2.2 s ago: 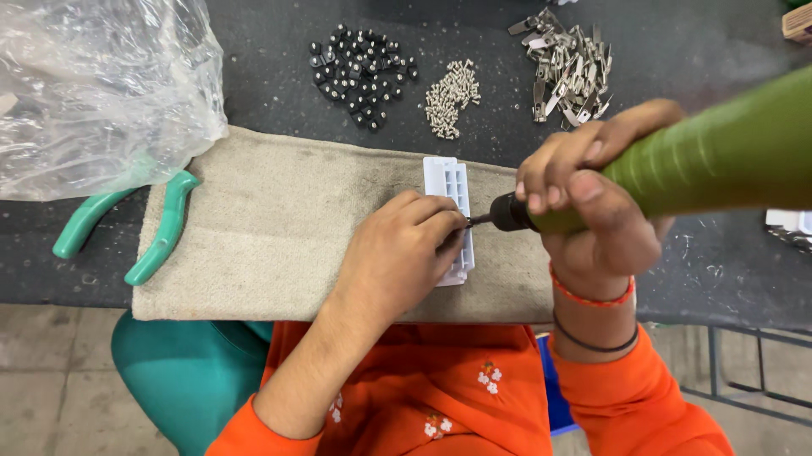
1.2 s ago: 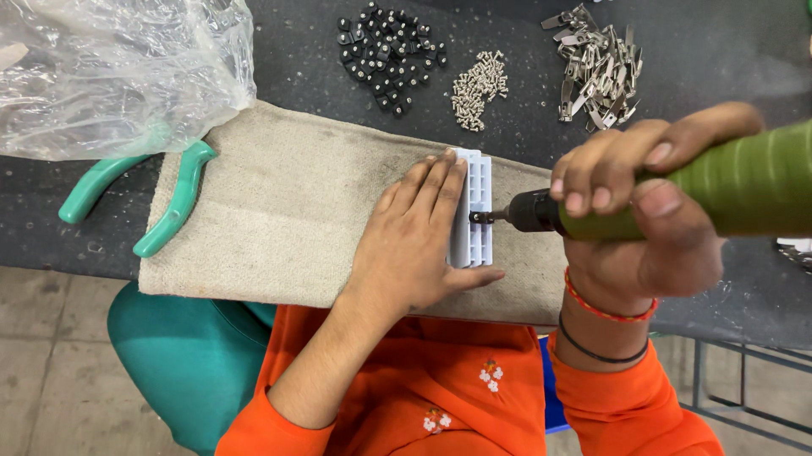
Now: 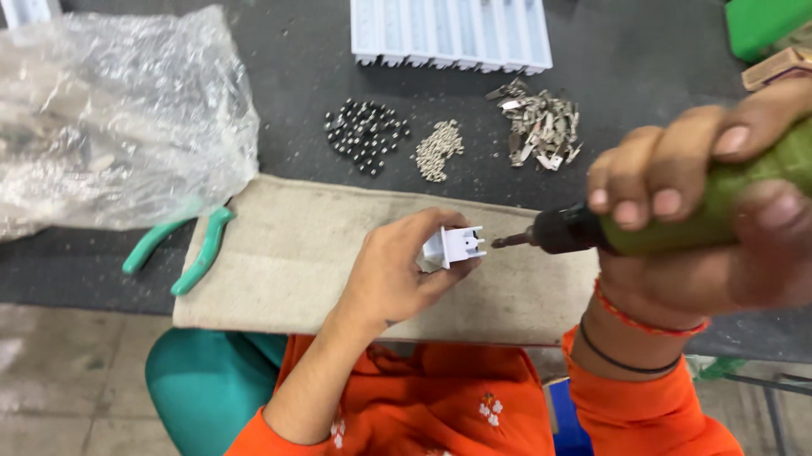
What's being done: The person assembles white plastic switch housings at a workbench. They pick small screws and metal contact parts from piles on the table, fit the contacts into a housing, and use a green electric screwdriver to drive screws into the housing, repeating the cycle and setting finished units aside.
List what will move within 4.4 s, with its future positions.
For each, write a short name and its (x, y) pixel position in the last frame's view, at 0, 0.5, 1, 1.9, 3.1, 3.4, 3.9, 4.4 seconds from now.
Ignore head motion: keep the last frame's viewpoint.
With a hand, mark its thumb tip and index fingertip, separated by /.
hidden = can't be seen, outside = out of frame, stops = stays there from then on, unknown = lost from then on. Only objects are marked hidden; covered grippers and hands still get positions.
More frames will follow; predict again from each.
green electric screwdriver: (698, 203) (719, 154) (746, 98) (718, 49) stops
white plastic switch housing: (450, 247) (464, 234) (470, 234) (467, 279) (427, 264) (427, 262) (432, 267) (433, 258)
metal contact strip: hidden hidden hidden hidden (476, 208) (469, 204) (462, 259) (464, 245)
left hand: (471, 261)/(460, 217) (489, 257)/(475, 215) (487, 256)/(478, 210) (485, 308)/(462, 247) (464, 273)/(427, 227) (461, 272)/(426, 228) (468, 277)/(432, 231) (471, 271)/(434, 226)
right hand: (769, 194)/(721, 175) (673, 172)/(666, 148) (637, 150)/(635, 130) (464, 128)/(448, 135) (502, 203)/(502, 191) (466, 211)/(461, 192) (475, 282)/(478, 263) (475, 265)/(480, 249)

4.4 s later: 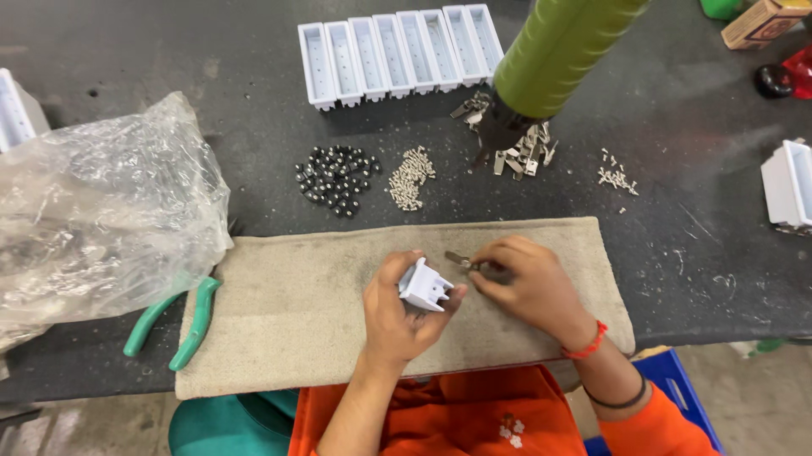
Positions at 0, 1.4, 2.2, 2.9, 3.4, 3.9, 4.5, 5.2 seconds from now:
white plastic switch housing: (425, 285) (432, 305) (427, 293) (439, 298) (443, 297) (449, 302) stops
metal contact strip: (462, 261) (440, 307) (435, 298) (447, 302) (450, 299) (458, 302) (457, 296) (462, 294)
left hand: (467, 290)/(420, 253) (463, 309)/(429, 269) (468, 296)/(427, 255) (480, 302)/(440, 261) (480, 300)/(442, 257) (488, 301)/(449, 260) (491, 306)/(450, 257) (494, 298)/(457, 255)
right hand: (477, 280)/(479, 263) (443, 324)/(451, 299) (431, 216)/(429, 209) (429, 211)/(433, 206) (438, 219)/(440, 214) (487, 302)/(484, 285) (477, 313)/(469, 295) (481, 310)/(473, 291)

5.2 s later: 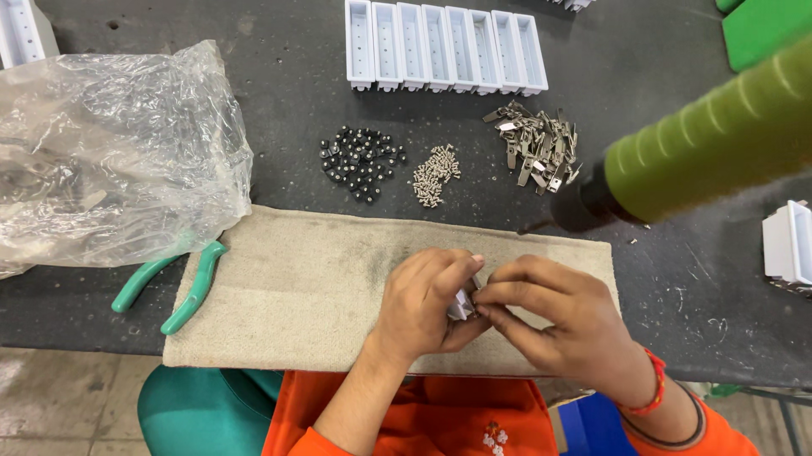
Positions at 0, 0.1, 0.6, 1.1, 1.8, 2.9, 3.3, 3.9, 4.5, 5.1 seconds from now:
green electric screwdriver: (704, 146) (704, 146) (704, 146) (704, 146) (704, 146) (701, 285) (697, 327) (694, 362) (695, 364) (728, 219)
white plastic switch housing: (461, 304) (460, 304) (462, 305) (460, 303) (463, 302) (471, 294) (472, 294) (468, 299) (469, 301) (465, 285)
metal contact strip: (471, 299) (470, 298) hidden hidden (474, 297) (480, 295) (482, 297) (489, 309) (497, 314) (474, 287)
left hand: (499, 308)/(474, 259) (498, 307)/(473, 258) (499, 314)/(475, 261) (499, 307)/(473, 258) (502, 303)/(471, 256) (506, 293)/(477, 252) (506, 299)/(478, 254) (513, 318)/(489, 267) (519, 318)/(493, 274) (494, 279)/(463, 241)
right hand: (486, 317)/(483, 298) (489, 321)/(485, 301) (493, 321)/(486, 302) (495, 324)/(483, 302) (484, 306)/(490, 291) (778, 289)/(763, 262) (789, 413)/(776, 367) outside/(783, 423) (784, 441)/(782, 431) (645, 307)/(673, 269)

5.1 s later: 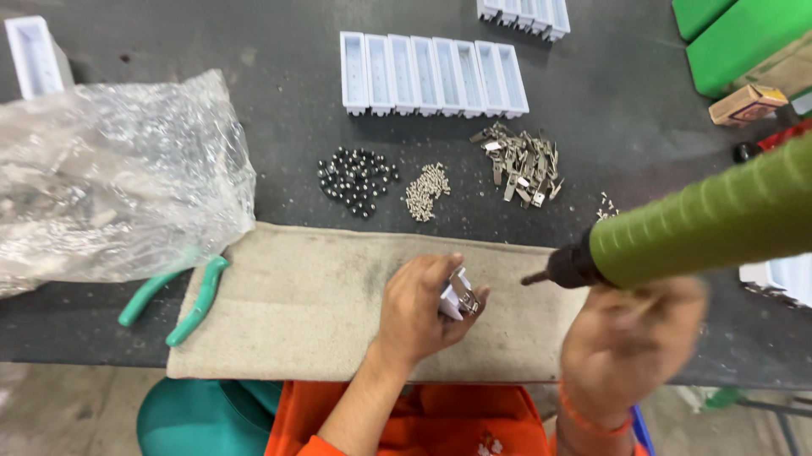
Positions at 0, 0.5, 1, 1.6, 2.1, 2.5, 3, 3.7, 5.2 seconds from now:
green electric screwdriver: (691, 225) (691, 225) (691, 225) (691, 225) (702, 199) (658, 253) (642, 229) (681, 151) (681, 151)
white plastic switch housing: (457, 295) (447, 293) (399, 327) (418, 288) (419, 280) (424, 278) (438, 283) (431, 273) (419, 274)
metal contact strip: (466, 296) (457, 296) (384, 347) hidden hidden hidden hidden hidden hidden
left hand: (485, 289)/(454, 252) (468, 299)/(445, 259) (443, 339)/(397, 302) (455, 271)/(448, 244) (454, 276)/(426, 247) (454, 285)/(425, 246) (465, 286)/(437, 245) (465, 272)/(428, 241) (454, 273)/(417, 242)
right hand: (623, 309)/(647, 273) (455, 316)/(477, 295) (469, 319)/(450, 298) (498, 310)/(529, 284) (672, 209)/(687, 174) (606, 267)/(617, 232) (578, 246)/(595, 210) (528, 272)/(521, 236) (462, 295)/(460, 281)

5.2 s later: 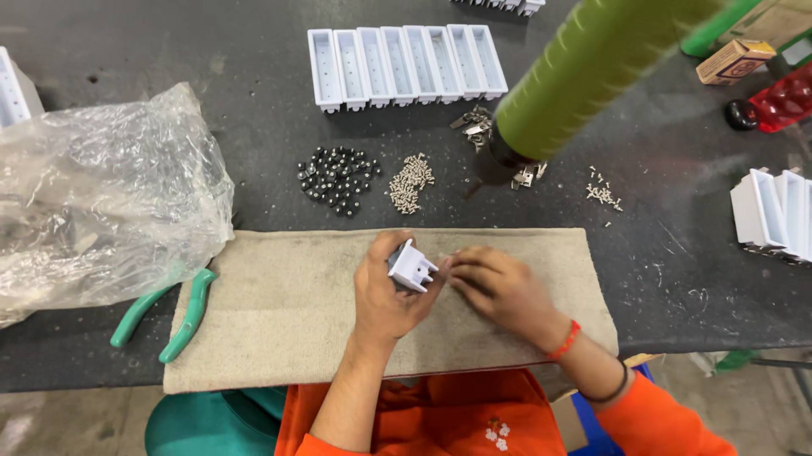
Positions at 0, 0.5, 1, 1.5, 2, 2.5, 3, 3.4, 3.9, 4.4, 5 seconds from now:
green electric screwdriver: (577, 70) (577, 70) (577, 70) (577, 70) (577, 70) (577, 70) (577, 70) (577, 70) (577, 70) (577, 70) (652, 185)
white plastic switch housing: (411, 267) (417, 264) (421, 262) (414, 267) (420, 270) (421, 273) (422, 274) (425, 269) (432, 268) (433, 264) (436, 262)
metal contact strip: hidden (468, 263) (433, 264) (431, 270) (428, 271) (428, 275) (430, 276) (432, 271) (437, 267) (442, 263) (445, 263)
left hand: (447, 262)/(405, 235) (455, 259)/(412, 229) (446, 274)/(414, 229) (457, 279)/(404, 228) (455, 265)/(416, 228) (458, 266)/(417, 233) (460, 269)/(420, 235) (462, 263)/(424, 230) (468, 272)/(430, 228) (467, 267)/(430, 223) (470, 255)/(431, 221)
right hand: (460, 284)/(456, 270) (471, 278)/(475, 258) (439, 287)/(444, 254) (434, 293)/(439, 264) (481, 201)/(479, 192) (443, 191)/(438, 186) (443, 197)/(437, 189) (454, 198)/(452, 192) (455, 279)/(444, 262) (453, 261)/(454, 246) (648, 188)/(642, 151)

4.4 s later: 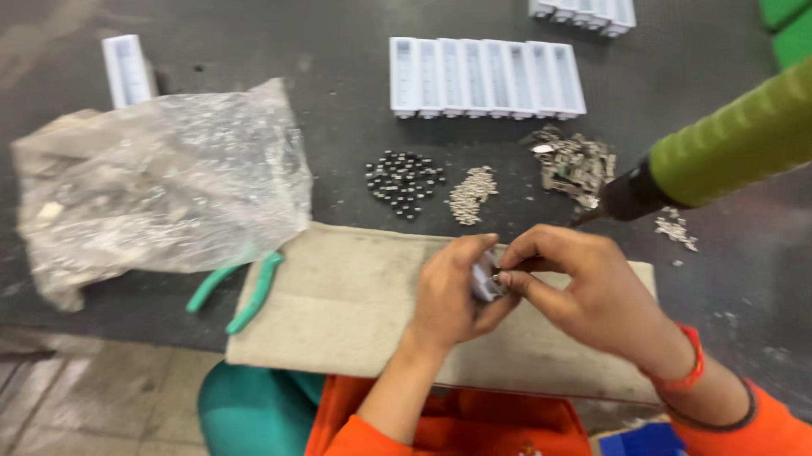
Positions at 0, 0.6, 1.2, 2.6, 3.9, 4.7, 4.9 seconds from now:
green electric screwdriver: (723, 149) (740, 228) (715, 285) (742, 220) (582, 115) stops
white plastic switch housing: (486, 279) (490, 276) (494, 276) (496, 280) (461, 292) outside outside
metal contact strip: (495, 279) (498, 279) (505, 279) (509, 290) hidden hidden hidden
left hand: (519, 286)/(489, 237) (524, 274)/(490, 236) (528, 281)/(495, 236) (538, 288)/(496, 233) (427, 254)/(416, 220) (436, 288)/(423, 257) (433, 285)/(425, 266)
right hand: (508, 279)/(511, 263) (756, 234)/(754, 194) (799, 283)/(790, 241) outside/(768, 179) (474, 336)/(474, 316) (784, 249)/outside (741, 267)/(779, 263)

